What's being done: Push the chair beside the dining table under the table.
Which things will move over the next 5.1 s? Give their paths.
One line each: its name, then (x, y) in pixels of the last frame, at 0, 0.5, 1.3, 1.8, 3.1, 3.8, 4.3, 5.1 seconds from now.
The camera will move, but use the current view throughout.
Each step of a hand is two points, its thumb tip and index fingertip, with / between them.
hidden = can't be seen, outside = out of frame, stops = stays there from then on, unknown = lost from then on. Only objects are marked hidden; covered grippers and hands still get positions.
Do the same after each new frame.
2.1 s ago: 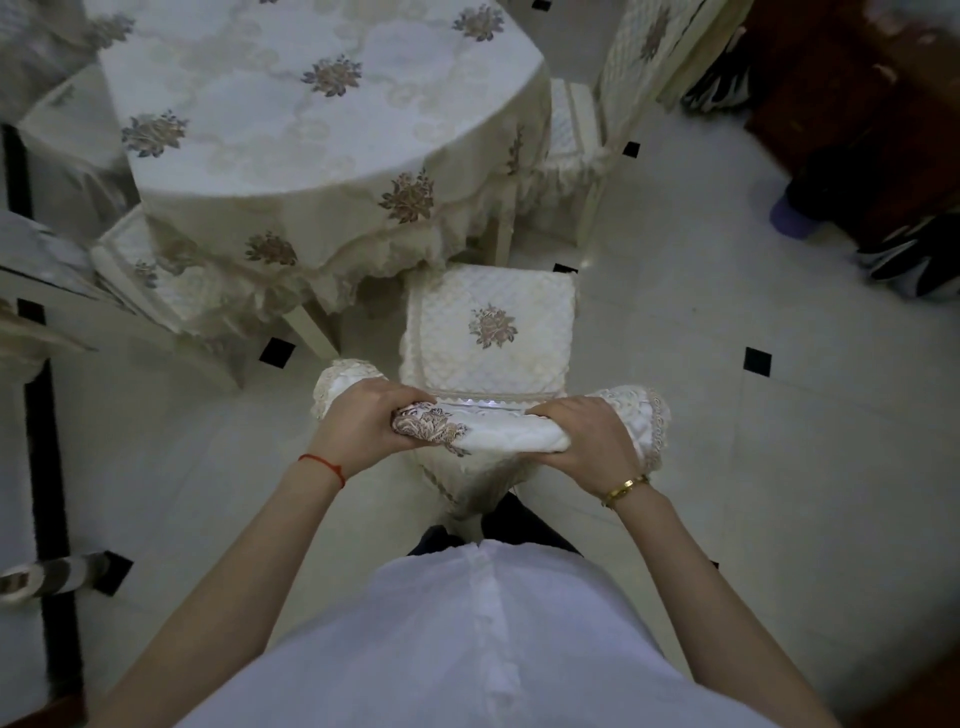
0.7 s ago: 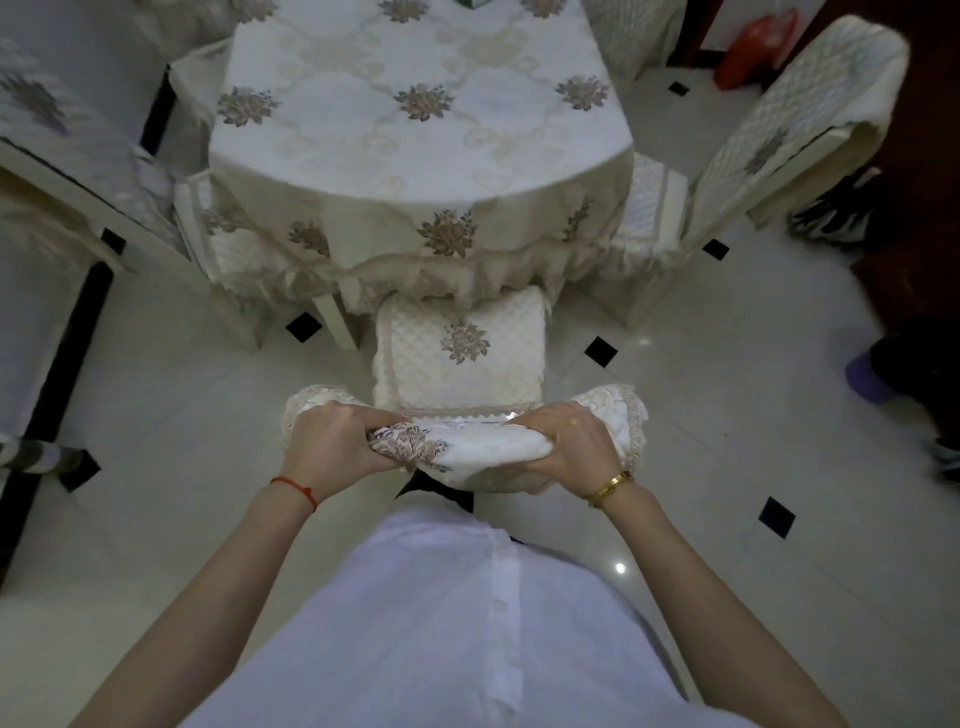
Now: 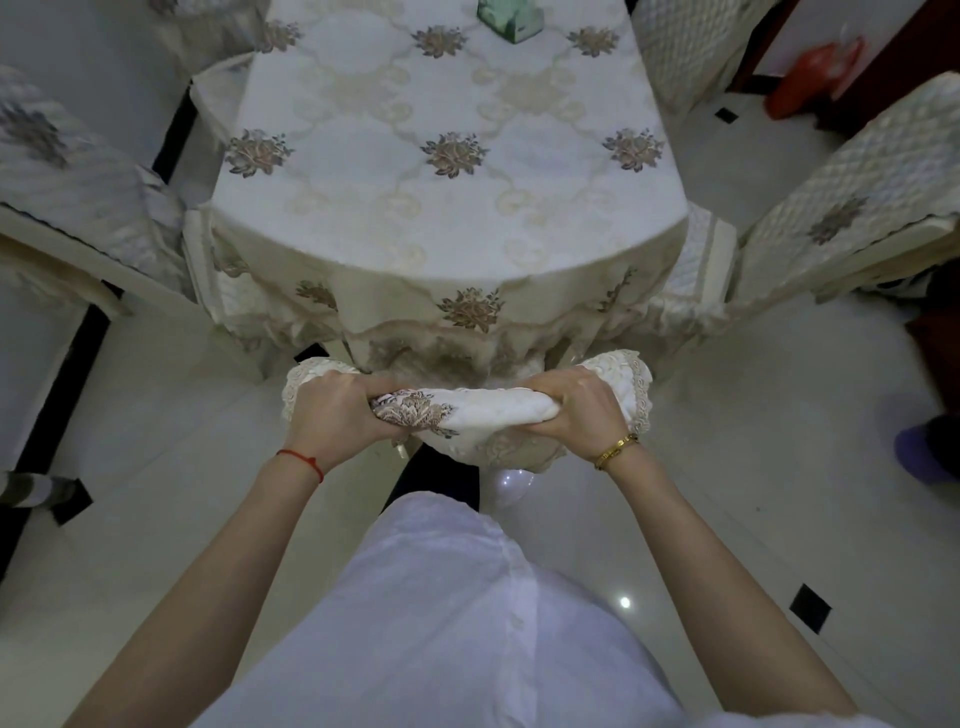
dining chair with cream quilted cover: (468, 414) (463, 335) (472, 324) (562, 309) stops
dining chair with cream quilted cover: (795, 248) (795, 248) (795, 248) (795, 248) (795, 248) (795, 248) (795, 248) (782, 224)
left hand: (416, 422)/(409, 391) (420, 309)/(411, 289) (431, 297)/(428, 262) (496, 258)/(499, 233) outside outside outside outside
right hand: (513, 419)/(516, 397) (495, 312)/(499, 296) (499, 291)/(506, 266) (624, 292)/(635, 267) outside outside outside outside

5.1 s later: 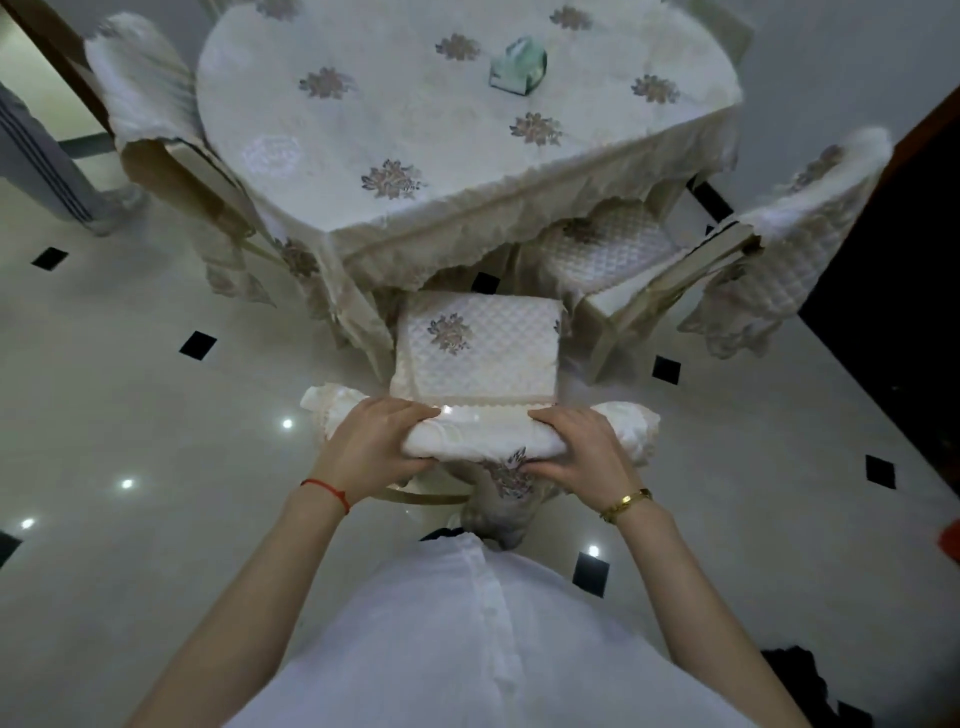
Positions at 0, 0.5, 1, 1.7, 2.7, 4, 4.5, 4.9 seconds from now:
dining chair with cream quilted cover: (483, 408) (484, 416) (487, 409) (494, 337) (507, 294) (550, 302) stops
left hand: (437, 468)/(434, 418) (449, 451)/(444, 420) (456, 440)/(453, 410) (492, 336)/(477, 317) (524, 259)/(501, 246) (727, 337)/(734, 321) (943, 305)/(948, 297) outside
right hand: (521, 472)/(532, 418) (530, 454)/(533, 428) (539, 443)/(542, 423) (567, 326)/(558, 312) (571, 259)/(565, 235) (845, 444)/(860, 431) outside outside

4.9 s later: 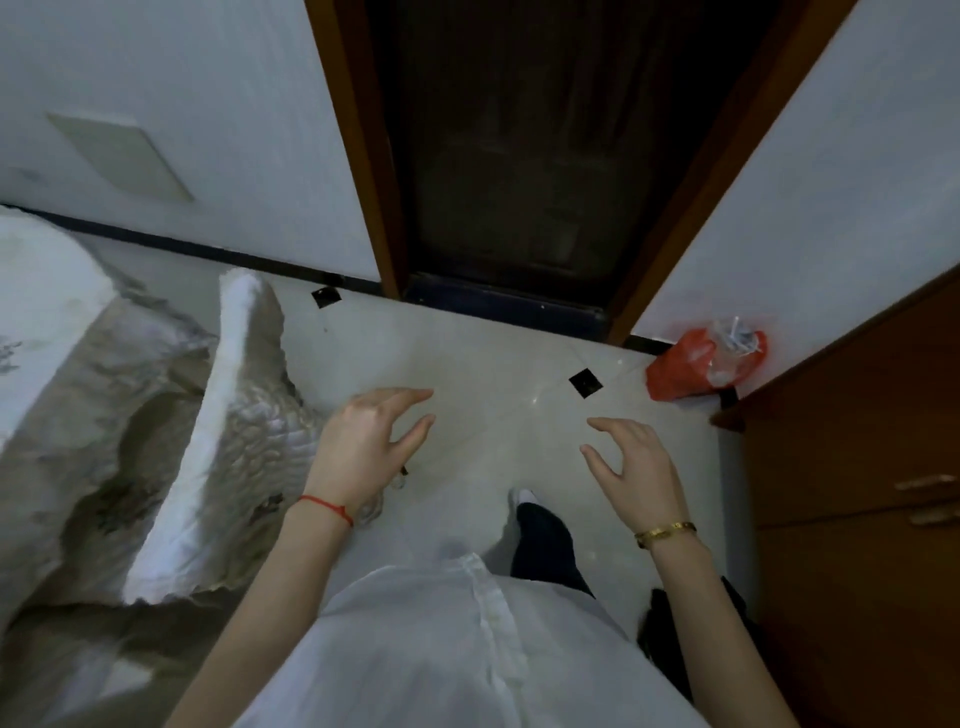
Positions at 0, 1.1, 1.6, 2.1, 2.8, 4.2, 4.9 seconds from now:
dining chair with cream quilted cover: (218, 450) (239, 437) (237, 448) (240, 453) (133, 462) (119, 474) (119, 474)
left hand: (427, 420)/(425, 395) (222, 435)/(169, 438) (223, 448)/(174, 450) (184, 449)/(154, 447) outside (66, 441)/(32, 433) (258, 212)/(243, 206)
right hand: (586, 451)/(592, 427) (265, 337)/(226, 317) (243, 362)/(215, 351) (226, 366)/(197, 357) (51, 389)/(40, 381) (183, 315)/(165, 303) (347, 158)/(337, 150)

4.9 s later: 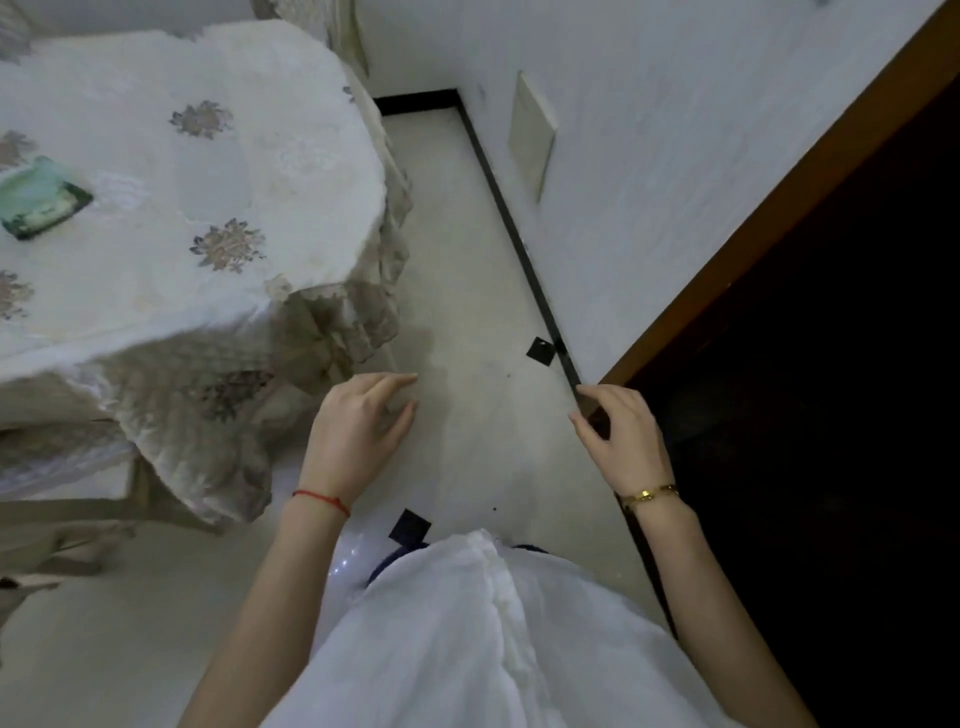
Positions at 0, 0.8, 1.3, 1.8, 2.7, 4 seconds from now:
dining chair with cream quilted cover: (322, 27) (322, 27) (322, 27) (322, 27) (322, 27) outside
left hand: (409, 406)/(409, 384) (452, 105)/(449, 97) (436, 13)/(432, 9) outside outside outside
right hand: (575, 415)/(580, 392) (570, 128)/(569, 119) (531, 31)/(531, 26) outside outside outside

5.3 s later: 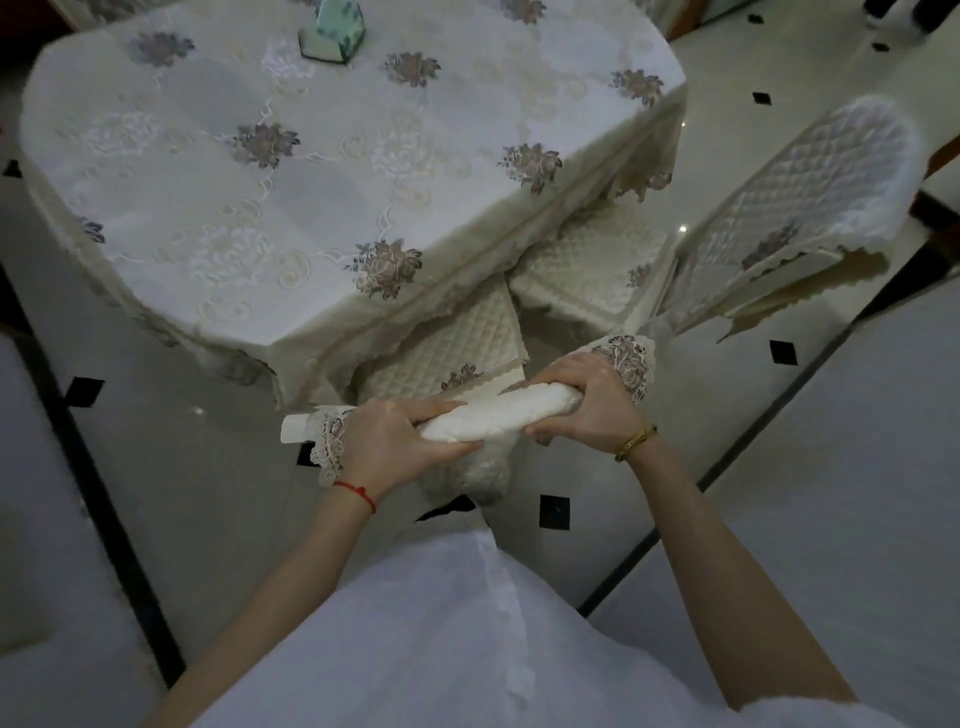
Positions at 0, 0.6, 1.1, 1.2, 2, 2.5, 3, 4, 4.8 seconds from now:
dining chair with cream quilted cover: (477, 405) (505, 333) (494, 301) (491, 293) (490, 278) stops
left hand: (476, 439)/(457, 402) (539, 303)/(512, 281) (537, 257)/(509, 237) (535, 247)/(509, 227) (537, 227)/(503, 204) (546, 267)/(530, 242) (586, 309)/(578, 286) (845, 243)/(840, 221) (880, 121)/(865, 105)
right hand: (524, 433)/(531, 386) (570, 291)/(563, 260) (563, 240)/(554, 218) (559, 230)/(549, 210) (558, 203)/(539, 182) (657, 226)/(650, 208) (721, 295)/(720, 275) outside outside

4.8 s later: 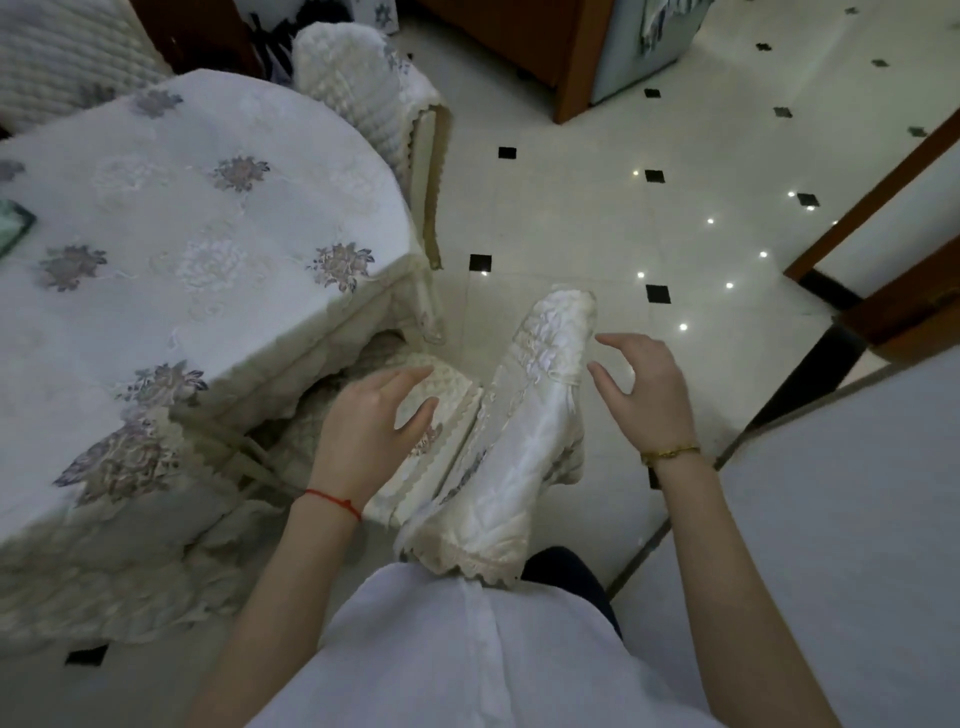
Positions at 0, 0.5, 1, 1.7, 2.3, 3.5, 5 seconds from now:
dining chair with cream quilted cover: (487, 443) (487, 443) (478, 433) (470, 431) (447, 447) (415, 442) (389, 426)
left hand: (431, 403)/(427, 373) (500, 387)/(474, 371) (580, 435)/(525, 423) (561, 429)/(519, 420) (507, 463)/(470, 451) (450, 478)/(407, 455) (379, 450)/(349, 426)
right hand: (594, 367)/(599, 342) (570, 307)/(557, 291) (593, 371)/(558, 347) (572, 387)/(545, 364) (532, 418)/(514, 395) (480, 429)/(458, 398) (420, 415)/(409, 381)

